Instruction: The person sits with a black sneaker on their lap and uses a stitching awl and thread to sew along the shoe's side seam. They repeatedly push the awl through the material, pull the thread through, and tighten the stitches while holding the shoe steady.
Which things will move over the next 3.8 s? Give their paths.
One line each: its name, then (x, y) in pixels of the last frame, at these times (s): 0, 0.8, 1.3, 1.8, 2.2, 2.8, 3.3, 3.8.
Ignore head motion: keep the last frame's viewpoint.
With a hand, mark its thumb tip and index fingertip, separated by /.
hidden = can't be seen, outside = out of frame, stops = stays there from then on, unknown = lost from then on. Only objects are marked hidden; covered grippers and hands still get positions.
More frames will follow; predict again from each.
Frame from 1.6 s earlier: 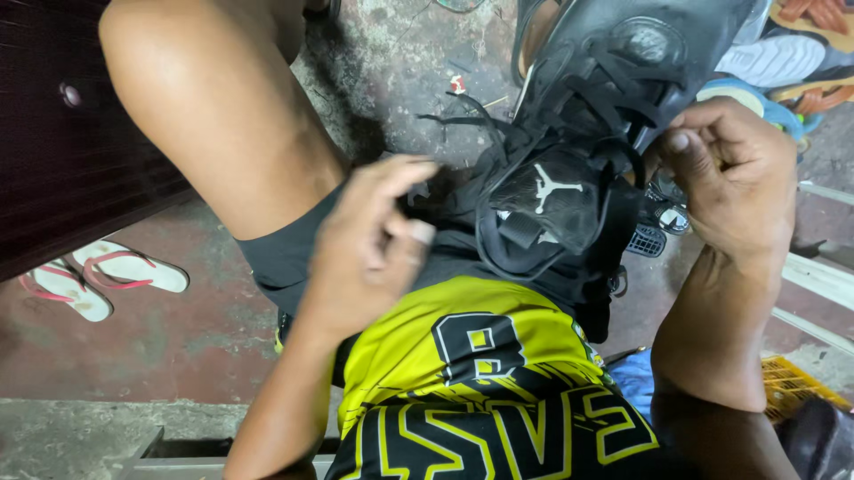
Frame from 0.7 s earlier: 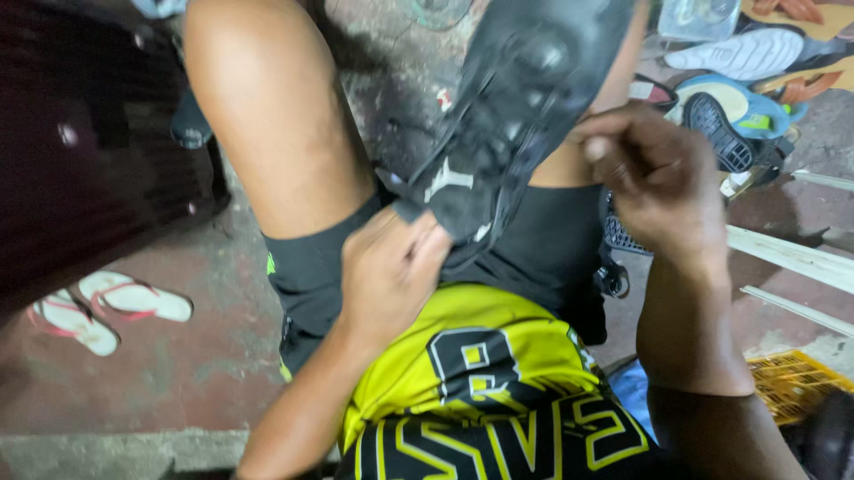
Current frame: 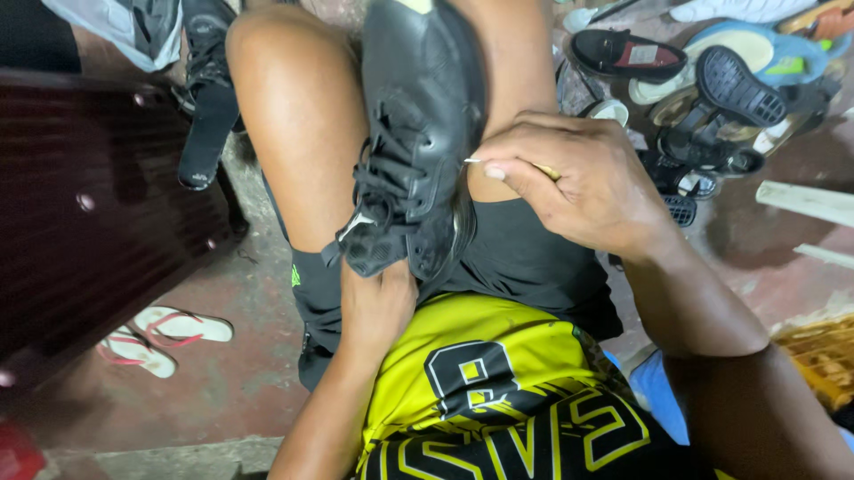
black sneaker: (416, 140) (419, 189) (431, 181) (436, 174) (425, 172) (424, 175) (432, 171) (431, 183)
wooden-handled stitching awl: (531, 168) (486, 189) (490, 192) (510, 176) (490, 173) (480, 178) (492, 172) hidden
black thread: hidden hidden (560, 128) (554, 123) (557, 117) (557, 118) (539, 153) (525, 180)
left hand: (402, 245)/(409, 244) (426, 254)/(428, 229) (429, 264)/(431, 239) (438, 255)/(436, 238) (430, 262)/(423, 246) (438, 262)/(437, 248) (443, 256)/(449, 244) (391, 323)/(392, 302)
right hand: (497, 166)/(483, 155) (505, 197)/(498, 187) (497, 205)/(509, 190) (492, 196)/(546, 177) (526, 191)/(512, 176) (517, 197)/(502, 174) (500, 189)/(544, 167) (580, 175)/(609, 156)

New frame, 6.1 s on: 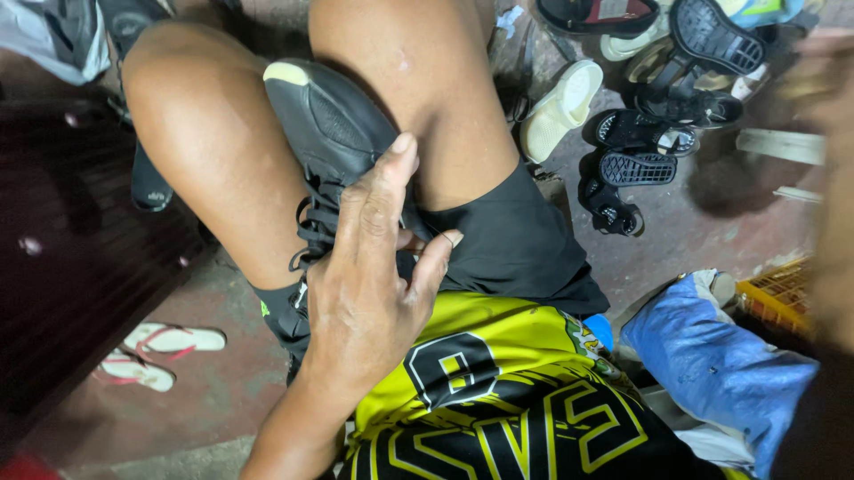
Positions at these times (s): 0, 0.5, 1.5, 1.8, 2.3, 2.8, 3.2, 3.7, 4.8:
black sneaker: (347, 167) (356, 150) (361, 185) (352, 174) (369, 168) (365, 186) (340, 185) (340, 170) (364, 175)
wooden-handled stitching awl: hidden hidden (496, 208) (465, 207) (461, 193) (444, 171) (440, 133) (448, 123) hidden
black thread: hidden hidden (459, 191) (430, 188) (434, 171) hidden hidden hidden hidden
left hand: (454, 240)/(398, 139) (449, 232)/(384, 128) (353, 336)/(360, 317) (368, 270)/(373, 268) (389, 268)/(393, 261) (331, 279)/(342, 264) (278, 273)/(306, 245) (336, 311)/(309, 254) (316, 290)/(320, 279)
right hand: (811, 56)/(810, 64) (569, 158)/(573, 123) (457, 247)/(445, 175) (401, 250)/(417, 166) (398, 229)/(414, 154) (386, 208)/(414, 136) (398, 146)/(420, 105) (393, 144)/(434, 98) (401, 182)/(430, 125)

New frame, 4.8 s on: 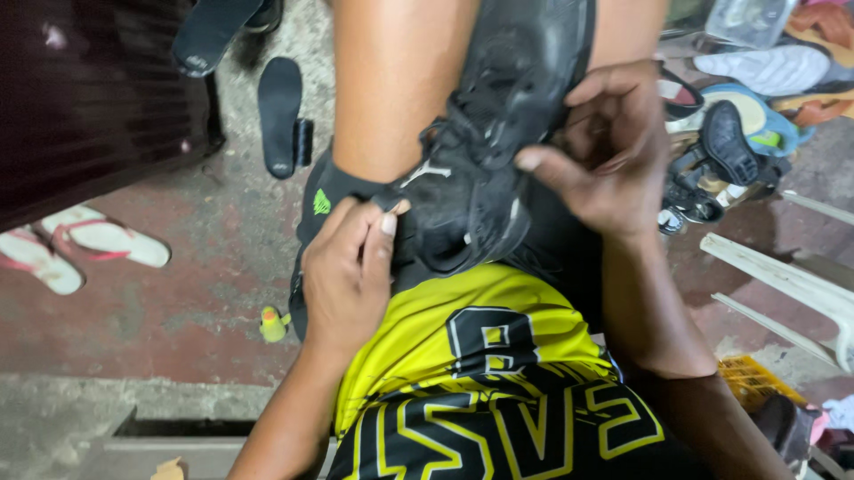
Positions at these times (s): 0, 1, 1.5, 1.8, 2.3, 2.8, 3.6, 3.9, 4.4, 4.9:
black sneaker: (500, 127) (504, 135) (504, 112) (474, 124) (447, 138) (473, 124) (482, 132) (488, 123) (460, 167) (461, 168)
wooden-handled stitching awl: hidden (593, 151) (588, 148) (601, 192) hidden hidden (639, 73) (621, 127) (686, 140) (558, 172)
black thread: hidden hidden (562, 114) (564, 173) (539, 159) hidden hidden hidden (635, 102) (635, 102)
left hand: (391, 225)/(396, 216) (280, 264)/(270, 266) (472, 198)/(469, 187) (448, 195)/(449, 183) (423, 216)/(421, 216) (457, 201)/(465, 196) (453, 221)/(459, 216) (485, 222)/(484, 188) (418, 213)/(434, 198) (418, 211)/(441, 198)
right hand: (526, 150)/(586, 106) (524, 157)/(591, 105) (509, 163)/(574, 85) (546, 223)/(589, 106) (558, 177)/(570, 175) (641, 122)/(620, 149) (608, 70)/(600, 96) (651, 78)/(608, 112) (732, 102)/(688, 115) (563, 176)/(558, 144)

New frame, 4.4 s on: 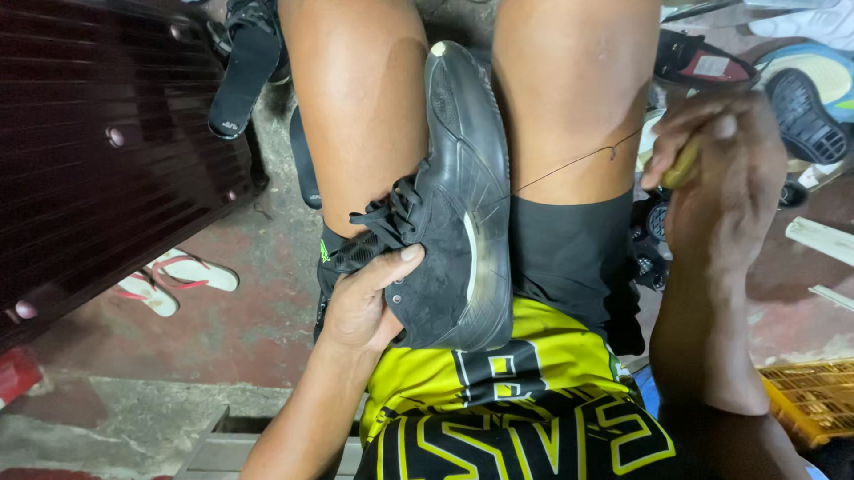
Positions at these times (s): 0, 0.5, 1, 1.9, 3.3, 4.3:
black sneaker: (451, 207) (452, 206) (457, 205) (472, 183) (502, 155) (458, 179)
wooden-handled stitching awl: (681, 163) (525, 220) (515, 210) (503, 173) (591, 182) (523, 186)
left hand: (412, 256)/(429, 238) (414, 253)/(438, 236) (426, 251)/(441, 217) (473, 252)/(483, 239) (412, 289)/(396, 254) (445, 246)/(444, 249)
right hand: (724, 121)/(683, 135) (535, 220)/(519, 196) (536, 220)/(516, 189) (531, 221)/(528, 189) (554, 173)/(567, 169) (537, 199)/(540, 188)

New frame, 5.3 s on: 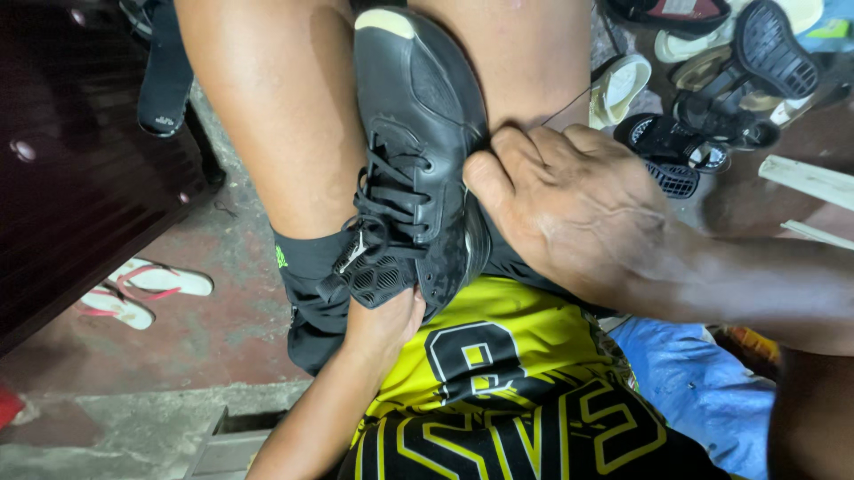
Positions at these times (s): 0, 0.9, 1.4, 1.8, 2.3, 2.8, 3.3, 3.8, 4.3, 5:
black sneaker: (418, 160) (424, 171) (431, 154) (430, 153) (441, 134) (465, 157) (422, 130) (415, 130) (413, 134) (419, 172)
wooden-handled stitching awl: hidden (498, 176) (503, 188) (570, 165) (610, 176) (589, 185) (564, 196) hidden hidden (592, 168)
black thread: (567, 107) (563, 116) (546, 124) (530, 135) (548, 143) (562, 124) (481, 214) (545, 148) (521, 235) (526, 170)
left hand: (413, 257)/(405, 243) (321, 282)/(289, 274) (480, 162)/(421, 162) (467, 159)/(411, 164) (542, 220)/(515, 191) (465, 187)/(466, 147) (513, 230)/(501, 92) (529, 240)/(478, 75) (527, 237)/(470, 81) (241, 286)/(234, 245)
right hand: (505, 193)/(506, 180) (551, 183)/(524, 164) (522, 190)/(503, 217) (624, 169)/(604, 152) (640, 188)/(631, 169) (533, 210)/(522, 185) (514, 207)/(514, 194) (817, 32)/(815, 19) unknown

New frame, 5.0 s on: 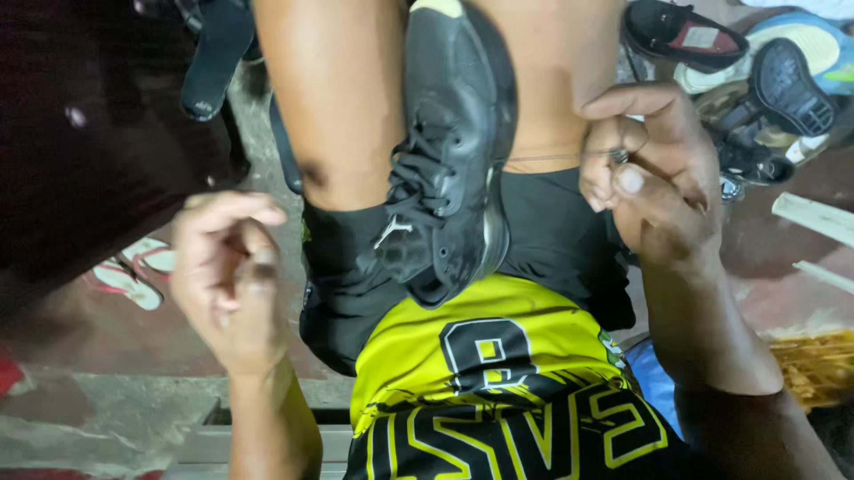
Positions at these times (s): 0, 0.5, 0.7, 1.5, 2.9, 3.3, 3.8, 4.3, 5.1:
black sneaker: (451, 153) (448, 168) (448, 161) (460, 161) (457, 150) (448, 136) (455, 154) (464, 159) (439, 177)
wooden-handled stitching awl: (619, 157) (614, 119) (577, 164) (541, 168) (611, 156) (494, 174) (555, 100) (667, 98) (488, 174)
black thread: (554, 159) (544, 139) (536, 134) (517, 135) hidden (598, 136) hidden hidden (595, 102)
left hand: (273, 244)/(272, 202) (374, 260)/(365, 261) (370, 263)/(346, 304) (425, 282)/(417, 262) (426, 240)/(445, 232) (444, 229)/(452, 231) (434, 251)/(436, 261) (435, 211)/(441, 176) (399, 208)/(428, 179)
right hand: (620, 168)/(602, 115) (606, 147)/(590, 102) (518, 190)/(551, 124) (475, 193)/(516, 127) (562, 156)/(569, 174) (450, 148)/(473, 157) (517, 97)/(522, 125) (676, 56)/(643, 54) (514, 190)/(492, 160)

